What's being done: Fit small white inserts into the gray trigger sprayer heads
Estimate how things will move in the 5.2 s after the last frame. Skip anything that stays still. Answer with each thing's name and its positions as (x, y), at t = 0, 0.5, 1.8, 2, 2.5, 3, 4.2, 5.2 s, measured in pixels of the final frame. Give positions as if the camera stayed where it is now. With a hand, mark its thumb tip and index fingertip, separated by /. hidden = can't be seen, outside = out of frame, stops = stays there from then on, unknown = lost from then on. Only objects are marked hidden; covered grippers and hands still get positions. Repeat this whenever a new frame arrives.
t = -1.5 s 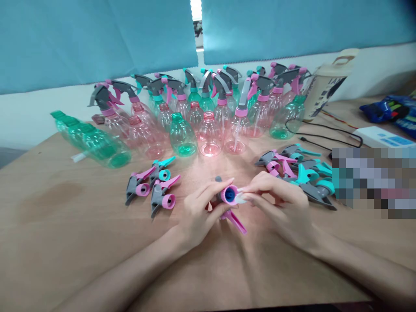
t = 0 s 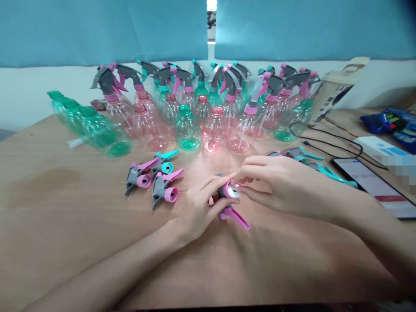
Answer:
gray sprayer head with pink trigger: (229, 197) (228, 194) (224, 192) (223, 192) (223, 194) (224, 195) (224, 192) (285, 176)
small white round insert: (233, 191) (232, 187) (227, 182) (227, 182) hidden hidden (227, 184) (293, 162)
left hand: (236, 201)/(236, 181) (233, 198)/(235, 179) (231, 195)/(233, 174) (231, 194)/(233, 172) (231, 193)/(235, 179) (231, 195)/(233, 175) (229, 194)/(231, 174) (308, 173)/(298, 164)
right hand: (245, 188)/(236, 190) (245, 185)/(245, 188) (238, 179)/(237, 192) (236, 180)/(232, 191) (233, 180)/(234, 192) (235, 184)/(238, 194) (238, 175)/(237, 186) (318, 111)/(311, 115)

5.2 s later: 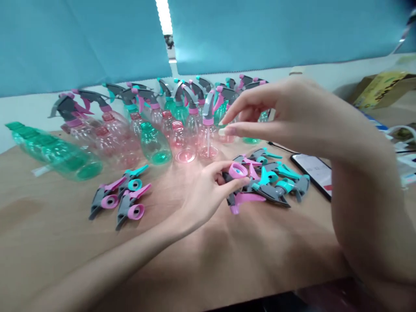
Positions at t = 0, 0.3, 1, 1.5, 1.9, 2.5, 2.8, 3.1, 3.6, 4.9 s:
gray sprayer head with pink trigger: (237, 184) (255, 173) (247, 174) hidden hidden hidden hidden hidden hidden hidden
gray sprayer head with pink trigger: (104, 198) (104, 198) (104, 198) (100, 208) (108, 208) (94, 258) (137, 249) (180, 207) (187, 206) (185, 208)
small white round insert: (110, 201) (110, 201) (110, 201) (107, 210) (113, 209) (97, 263) (140, 255) (184, 210) (194, 208) (191, 210)
left hand: (248, 180)/(245, 172) (269, 164)/(255, 165) (196, 182)/(196, 178) (97, 209)/(111, 200) (107, 216)/(117, 201) (84, 280)/(93, 260) (138, 270)/(134, 252) (187, 218)/(184, 209) (198, 218)/(193, 202) (190, 215)/(192, 200)
right hand: (229, 132)/(229, 134) (256, 110)/(255, 101) (229, 162)/(232, 152) (218, 180)/(222, 167) (132, 250)/(125, 219) (118, 239)/(114, 226) (151, 211)/(154, 214) (190, 188)/(190, 183) (188, 223)/(187, 199) (188, 233)/(189, 206)

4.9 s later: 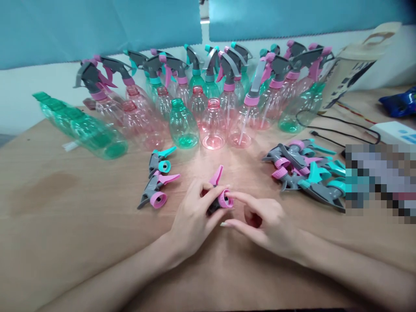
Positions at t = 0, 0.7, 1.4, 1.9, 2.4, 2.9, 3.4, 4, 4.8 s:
gray sprayer head with pink trigger: (220, 197) (229, 198) (231, 199) (231, 199) (224, 188) (224, 188) (210, 177) (218, 183) (227, 190)
small white round insert: (227, 199) (232, 204) (235, 206) (232, 200) (230, 195) (232, 198) (243, 190) (234, 193) (243, 194)
left hand: (226, 204)/(230, 189) (229, 208)/(238, 189) (228, 209)/(241, 193) (236, 211)/(243, 201) (226, 200)/(234, 185) (225, 198)/(235, 185) (213, 186)/(217, 177) (221, 192)/(223, 181) (232, 200)/(236, 185)
right hand: (228, 224)/(227, 195) (231, 229)/(228, 202) (235, 219)/(235, 208) (231, 221)/(226, 209) (232, 213)/(243, 211) (233, 198)/(237, 209) (242, 191)/(249, 199) (231, 195)/(232, 197) (242, 193)/(238, 191)

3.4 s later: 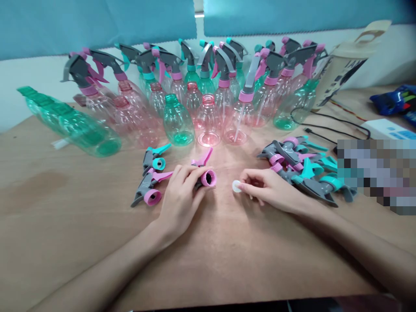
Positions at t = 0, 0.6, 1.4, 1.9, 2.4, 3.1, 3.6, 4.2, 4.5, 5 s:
gray sprayer head with pink trigger: (203, 174) (211, 179) (221, 184) (228, 190) (224, 188) (225, 189) (225, 190) (227, 190) (225, 191) (227, 199)
small white round insert: (237, 186) (227, 189) (237, 188) (233, 196) (228, 195) (230, 195) (230, 195) (230, 194) (230, 193) (234, 201)
left hand: (207, 184)/(211, 174) (215, 189)/(217, 178) (226, 197)/(229, 182) (232, 203)/(237, 186) (227, 199)/(234, 183) (230, 199)/(233, 190) (231, 201)/(234, 189) (230, 203)/(238, 187) (228, 200)/(236, 181) (232, 206)/(235, 188)
right hand: (236, 188)/(243, 196) (226, 192)/(227, 194) (235, 189)/(231, 188) (236, 189)/(245, 183) (241, 198)/(237, 191) (237, 198)/(234, 178) (238, 199)/(236, 176) (236, 199)/(236, 184) (238, 203)/(241, 181) (241, 229)/(247, 208)

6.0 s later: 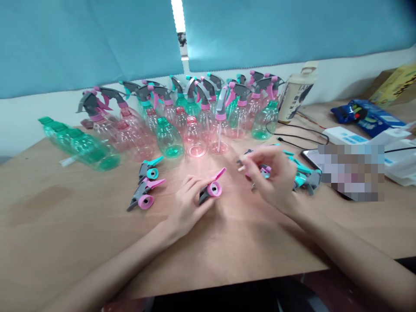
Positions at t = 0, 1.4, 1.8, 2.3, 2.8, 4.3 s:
gray sprayer head with pink trigger: (142, 196) (149, 200) (161, 200) (205, 181) (200, 184) (209, 187)
small white round insert: (146, 202) hidden hidden hidden hidden (212, 191)
left hand: (215, 196)/(217, 183) (150, 216)/(159, 204) (172, 214)/(172, 198) (214, 187)/(214, 177) (207, 190)/(208, 177) (212, 196)/(217, 180)
right hand: (243, 164)/(248, 162) (209, 183)/(212, 183) (213, 191)/(213, 189) (214, 189)/(211, 186) (212, 194)/(207, 186) (215, 202)/(211, 188)

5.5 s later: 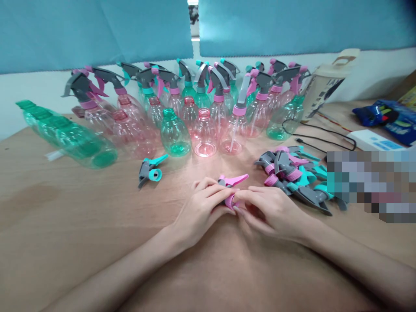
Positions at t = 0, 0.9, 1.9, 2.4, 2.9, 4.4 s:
gray sprayer head with pink trigger: (228, 193) (210, 178) (211, 178) (223, 187) (227, 193) (230, 196)
small white round insert: hidden (240, 199) (231, 205) (247, 190) (247, 192) (234, 201)
left hand: (236, 210)/(237, 197) (217, 191)/(219, 180) (215, 187)/(219, 174) (226, 199)/(229, 186) (231, 204)/(235, 192) (234, 210)/(238, 193)
right hand: (240, 209)/(234, 206) (248, 195)/(246, 202) (238, 204)/(232, 207) (245, 187)/(253, 205) (245, 192)/(253, 204) (246, 204)/(242, 202)

